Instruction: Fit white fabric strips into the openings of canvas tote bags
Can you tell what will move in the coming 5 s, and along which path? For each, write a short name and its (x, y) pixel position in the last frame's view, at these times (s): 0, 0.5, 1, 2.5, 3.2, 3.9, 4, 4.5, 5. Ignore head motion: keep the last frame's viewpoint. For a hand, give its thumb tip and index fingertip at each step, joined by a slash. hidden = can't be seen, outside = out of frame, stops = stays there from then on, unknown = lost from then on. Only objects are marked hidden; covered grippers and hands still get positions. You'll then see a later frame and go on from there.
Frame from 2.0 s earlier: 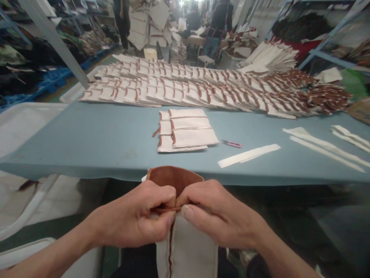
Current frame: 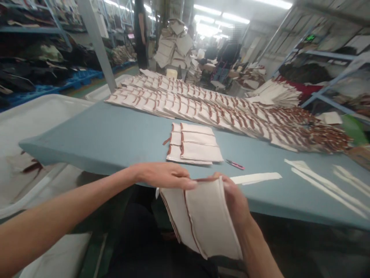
cream canvas bag with brown lining: (202, 218) (187, 226) (189, 228) (197, 227) (189, 213) (218, 217) (220, 215) stops
left hand: (198, 191)/(185, 192) (182, 203)/(178, 207) (189, 203)/(182, 214) (189, 188)/(175, 203) (195, 196)/(189, 214) (215, 193)/(208, 205) (217, 192)/(212, 203) (224, 185)/(225, 180) (226, 185)/(226, 181)
right hand: (215, 183)/(215, 190) (192, 205)/(196, 208) (192, 209)/(198, 209) (193, 185)/(196, 190) (198, 222)/(196, 212) (227, 184)/(230, 182) (226, 182)/(228, 181) (234, 177)/(232, 183) (241, 175)/(239, 182)

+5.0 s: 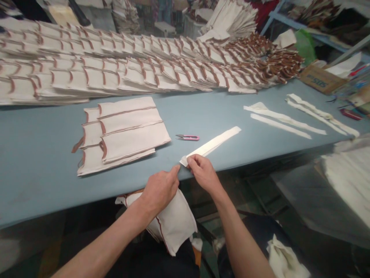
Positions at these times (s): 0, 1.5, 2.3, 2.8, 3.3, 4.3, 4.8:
cream canvas bag with brown lining: (169, 221) (168, 218) (168, 218) (172, 207) (173, 208) outside outside
white fabric strip: (212, 144) (211, 145) (210, 142) hidden hidden (161, 191) (156, 214)
left hand: (174, 177)/(177, 168) (175, 181)/(179, 173) (175, 178)/(182, 165) (174, 179)/(182, 165) (174, 176)/(182, 164) outside/(149, 193) (55, 247)/(111, 223)
right hand: (188, 158)/(188, 167) (194, 159)/(194, 167) (224, 131)/(224, 139) unknown

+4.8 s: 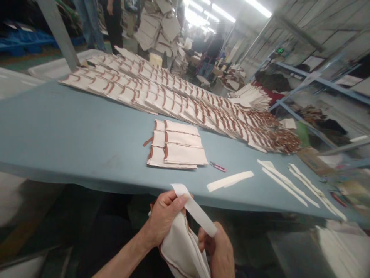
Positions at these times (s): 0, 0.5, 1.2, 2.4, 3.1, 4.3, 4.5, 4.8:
cream canvas bag with brown lining: (182, 246) (180, 251) (172, 247) (173, 248) (166, 252) (168, 250) stops
white fabric strip: (198, 213) (181, 215) (186, 210) (191, 235) (186, 234) stops
left hand: (188, 196)/(191, 200) (183, 220)/(184, 236) (155, 209)/(155, 233) (179, 218)/(170, 237) (174, 216)/(163, 237) (176, 236)/(173, 239) (177, 238)/(175, 238) (173, 232)/(173, 240)
right hand: (216, 224)/(202, 242) (194, 212)/(184, 214) (186, 204)/(179, 219) (187, 236)/(188, 246) (178, 228)/(182, 242) (174, 227)/(182, 235) stops

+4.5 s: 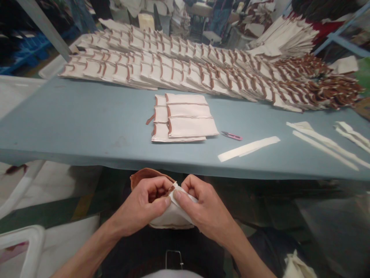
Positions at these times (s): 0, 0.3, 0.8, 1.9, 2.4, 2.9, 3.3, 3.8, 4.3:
cream canvas bag with brown lining: (169, 212) (170, 211) (172, 205) (161, 208) (165, 225) (165, 216) (160, 222) (160, 222) (161, 226)
white fabric strip: (184, 198) (185, 199) (180, 205) (183, 211) (187, 245) (182, 249) (178, 248) (178, 246) (180, 248)
left hand: (175, 202)/(175, 202) (172, 197)/(174, 203) (167, 196)/(173, 208) (171, 185)/(171, 191) (177, 199)/(186, 202) (165, 201)/(162, 213) (168, 203)/(165, 214) unknown
right hand: (175, 194)/(185, 201) (175, 194)/(184, 200) (176, 191)/(184, 202) (183, 220)/(190, 237) (194, 212)/(193, 180) (161, 221)/(184, 209) (173, 210)/(185, 215) (179, 209)/(183, 213) (175, 202)/(184, 216)

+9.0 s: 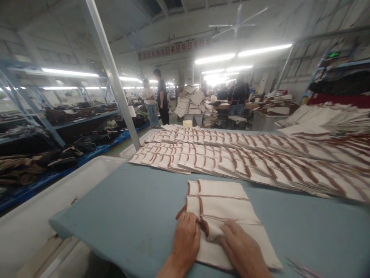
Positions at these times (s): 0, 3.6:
cream canvas bag with brown lining: (234, 239) outside
left hand: (192, 223)/(199, 226) outside
right hand: (224, 233)/(220, 231) outside

